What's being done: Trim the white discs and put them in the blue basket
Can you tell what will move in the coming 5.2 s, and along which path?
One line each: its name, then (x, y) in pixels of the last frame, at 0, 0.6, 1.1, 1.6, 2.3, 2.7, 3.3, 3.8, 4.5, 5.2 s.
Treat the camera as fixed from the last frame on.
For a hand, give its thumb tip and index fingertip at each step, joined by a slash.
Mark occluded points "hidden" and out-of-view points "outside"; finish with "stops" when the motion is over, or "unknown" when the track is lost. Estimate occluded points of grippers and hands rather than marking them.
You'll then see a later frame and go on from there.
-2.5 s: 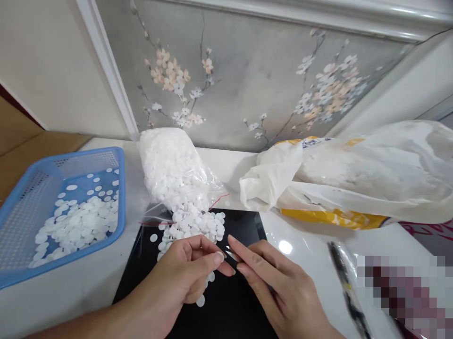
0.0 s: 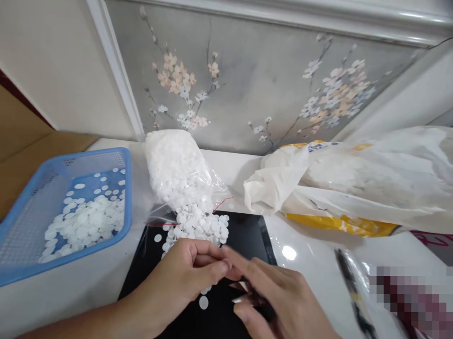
red-handled metal snips: (253, 299) (250, 269) (276, 245) (272, 253) (226, 277) (249, 275) (260, 275) (254, 277) (275, 262) (273, 261)
small white disc: hidden hidden hidden hidden hidden hidden hidden (233, 274) (246, 264) (242, 270)
left hand: (234, 260)/(239, 263) (99, 191)/(97, 205) (167, 268)/(186, 252) (206, 325)/(233, 279) (182, 261)/(200, 259) (189, 274)/(218, 259) (193, 265)/(201, 274) (197, 268)/(202, 282) (226, 263)/(227, 279) (221, 245)/(240, 258)
right hand: (241, 287)/(229, 255) (237, 263)/(238, 272) (259, 248)/(258, 251) (260, 241)/(255, 243) (221, 270)/(210, 264) (236, 273)/(232, 275) (244, 264)/(239, 271) (237, 268)/(233, 280) (244, 262)/(246, 263) (245, 255)/(248, 272)

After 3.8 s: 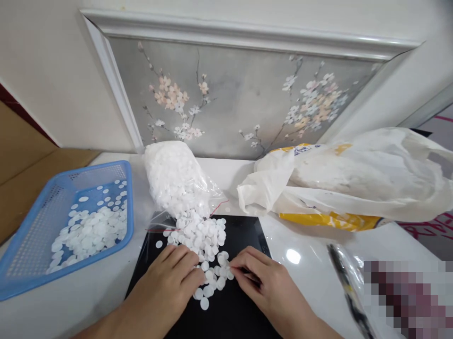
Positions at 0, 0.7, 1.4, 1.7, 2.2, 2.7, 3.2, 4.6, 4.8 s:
red-handled metal snips: (251, 276) (269, 260) (265, 258) (268, 266) (270, 269) (274, 292) (276, 279) (249, 277) (252, 272)
small white disc: hidden hidden (221, 266) (221, 267) (222, 267) (222, 278) (212, 259) hidden (217, 256)
small white disc: (231, 274) (242, 264) (238, 268) (234, 267) (232, 268) (237, 280) hidden hidden hidden
left hand: (197, 270)/(202, 283) (223, 263)/(225, 279) (218, 246)/(236, 258) (217, 246)/(235, 257) (214, 244)/(234, 254) (228, 273)/(230, 242) (212, 243)/(222, 243) (217, 248)/(214, 259) (219, 248)/(221, 253)
right hand: (235, 268)/(232, 280) (240, 261)/(243, 263) (240, 254)/(244, 271) (235, 266)/(240, 273) (236, 267)/(240, 272) (243, 279)/(241, 290) (245, 265)/(240, 270) (234, 270)/(230, 274) (235, 269)/(229, 278)

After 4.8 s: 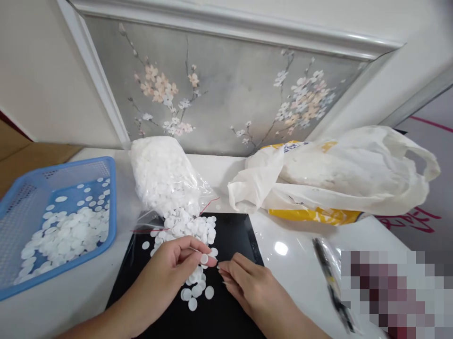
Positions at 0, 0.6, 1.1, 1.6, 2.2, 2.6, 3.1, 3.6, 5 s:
red-handled metal snips: (240, 272) (249, 258) (228, 269) (231, 262) (239, 256) (248, 248) (247, 246) (232, 259) hidden
small white disc: hidden hidden hidden hidden (216, 271) (228, 253) hidden hidden hidden
left hand: (206, 250)/(209, 254) (194, 234)/(177, 268) (188, 270)/(194, 278) (194, 264)/(197, 276) (207, 254)/(203, 283) (199, 260)/(204, 265) (201, 266)/(202, 271) (206, 247)/(202, 265) (205, 250)/(203, 267)
right hand: (223, 270)/(218, 279) (226, 253)/(236, 271) (215, 260)/(213, 272) (217, 260)/(218, 267) (215, 257)/(223, 266) (224, 245)/(224, 248) (224, 249)/(231, 251) (221, 258)/(220, 262) (234, 266)/(231, 274)

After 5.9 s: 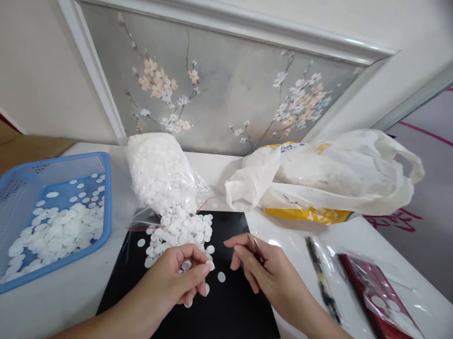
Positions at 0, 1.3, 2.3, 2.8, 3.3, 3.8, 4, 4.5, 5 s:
red-handled metal snips: (256, 252) (230, 277) (250, 266) (250, 273) (250, 281) (250, 288) (235, 275) (229, 281) (227, 285)
small white disc: (222, 277) hidden (216, 274) (219, 282) (211, 271) (217, 282) (218, 279) (217, 281) (217, 284)
left hand: (212, 263)/(205, 272) (213, 259)/(215, 272) (221, 266)/(215, 290) (226, 273)/(217, 293) (214, 263)/(211, 281) (224, 282)/(215, 298) (220, 274)/(218, 293) (216, 279)/(217, 296) (214, 282)/(221, 294)
right hand: (232, 249)/(225, 250) (228, 278)/(224, 284) (223, 262)/(221, 267) (238, 254)/(222, 267) (230, 292)/(224, 290) (225, 279)/(222, 293) (233, 279)/(216, 270) (236, 290)/(223, 294) (237, 292)/(226, 300)

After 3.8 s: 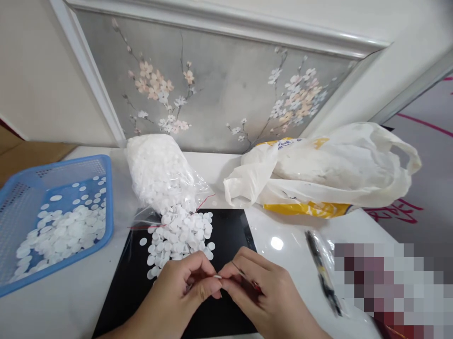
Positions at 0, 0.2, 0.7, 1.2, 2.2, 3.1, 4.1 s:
red-handled metal snips: (249, 282) (234, 269) (228, 274) (227, 279) (228, 280) hidden (254, 319)
small white disc: (217, 277) (218, 273) (217, 276) (217, 278) (218, 277) (212, 294) hidden
left hand: (224, 276)/(216, 292) (220, 269)/(218, 287) (216, 273)/(217, 289) (214, 276)/(220, 287) (215, 276)/(223, 285) (219, 276)/(207, 301) (214, 256)/(217, 270)
right hand: (225, 274)/(223, 286) (232, 273)/(216, 265) (234, 282)/(223, 288) (235, 284)/(226, 293) (233, 281)/(229, 295) (263, 249)/(235, 219) (238, 332)/(238, 332)

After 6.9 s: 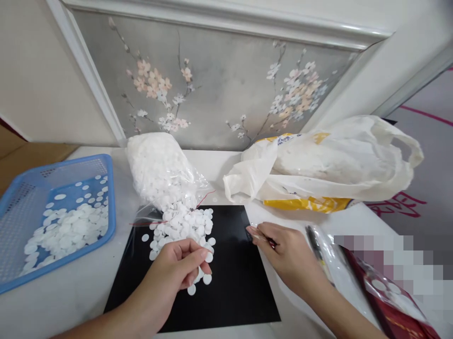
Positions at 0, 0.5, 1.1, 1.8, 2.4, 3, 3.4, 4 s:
red-handled metal snips: (268, 240) (251, 254) (224, 261) (222, 265) (222, 268) (222, 270) (233, 281) hidden
small white disc: (209, 256) (210, 255) (212, 257) (214, 263) (215, 266) (216, 267) hidden hidden
left hand: (211, 247)/(206, 268) (216, 253)/(213, 253) (217, 252)/(212, 260) (218, 262)/(220, 269) (216, 261)/(221, 274) (216, 263)/(221, 275) (212, 257)/(220, 248) (180, 221)/(167, 247)
right hand: (249, 228)/(257, 250) (235, 249)/(232, 248) (235, 265)/(218, 242) (235, 271)/(214, 250) (235, 273)/(216, 255) (234, 272)/(215, 255) (227, 275)/(216, 240) (223, 250)/(215, 255)

